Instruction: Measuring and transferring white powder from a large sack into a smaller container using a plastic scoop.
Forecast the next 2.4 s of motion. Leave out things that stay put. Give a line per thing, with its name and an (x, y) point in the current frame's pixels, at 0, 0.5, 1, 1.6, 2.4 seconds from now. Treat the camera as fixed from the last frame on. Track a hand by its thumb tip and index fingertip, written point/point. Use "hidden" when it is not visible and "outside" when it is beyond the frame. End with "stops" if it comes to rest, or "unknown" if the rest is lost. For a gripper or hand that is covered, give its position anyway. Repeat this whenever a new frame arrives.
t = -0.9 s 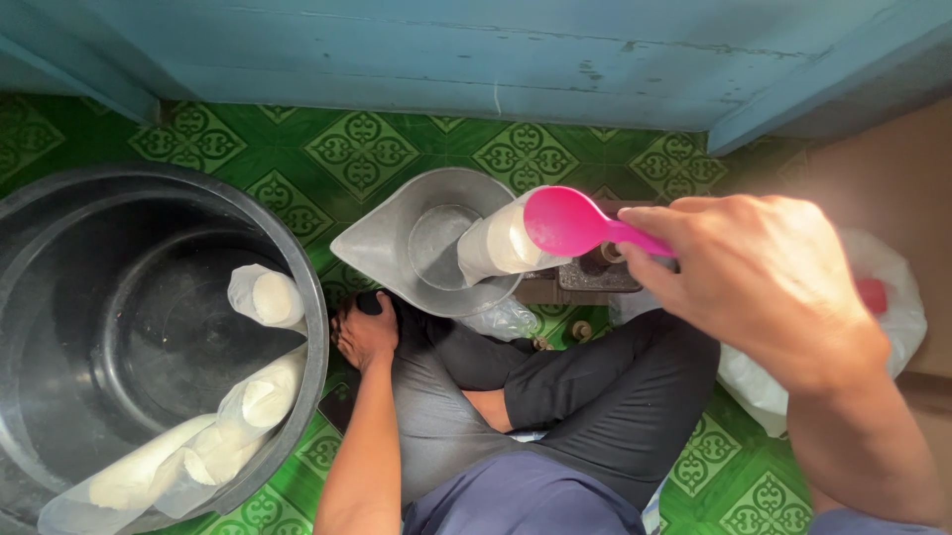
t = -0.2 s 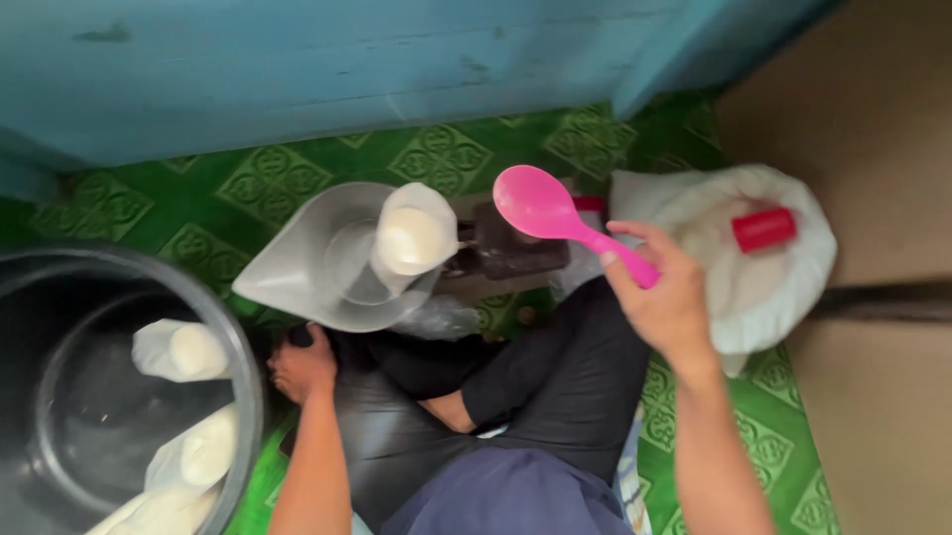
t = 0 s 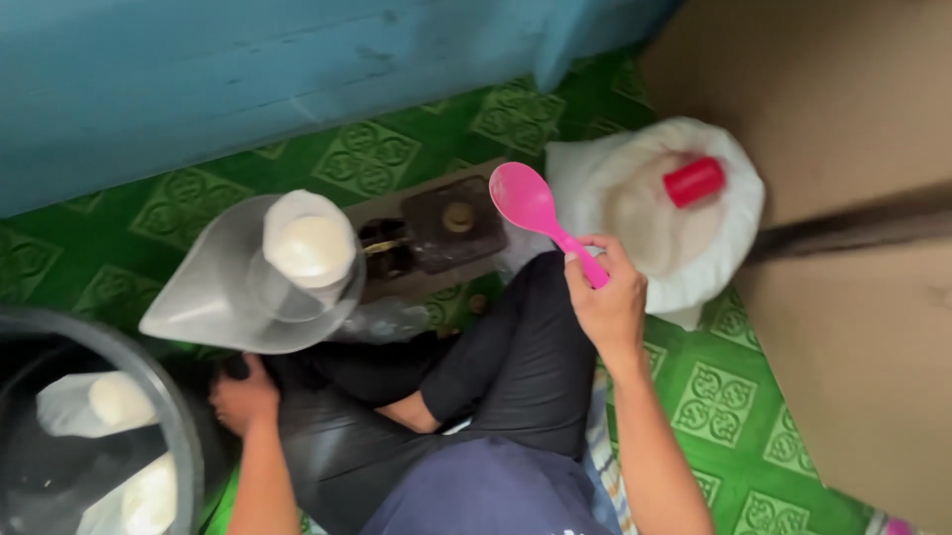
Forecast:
pink plastic scoop: (543, 217) (635, 250) (682, 253) (650, 239) (656, 250)
right hand: (574, 259)/(578, 246) (653, 292)/(664, 283) (673, 292)/(683, 282) (640, 272)/(638, 274) (658, 291)/(641, 311)

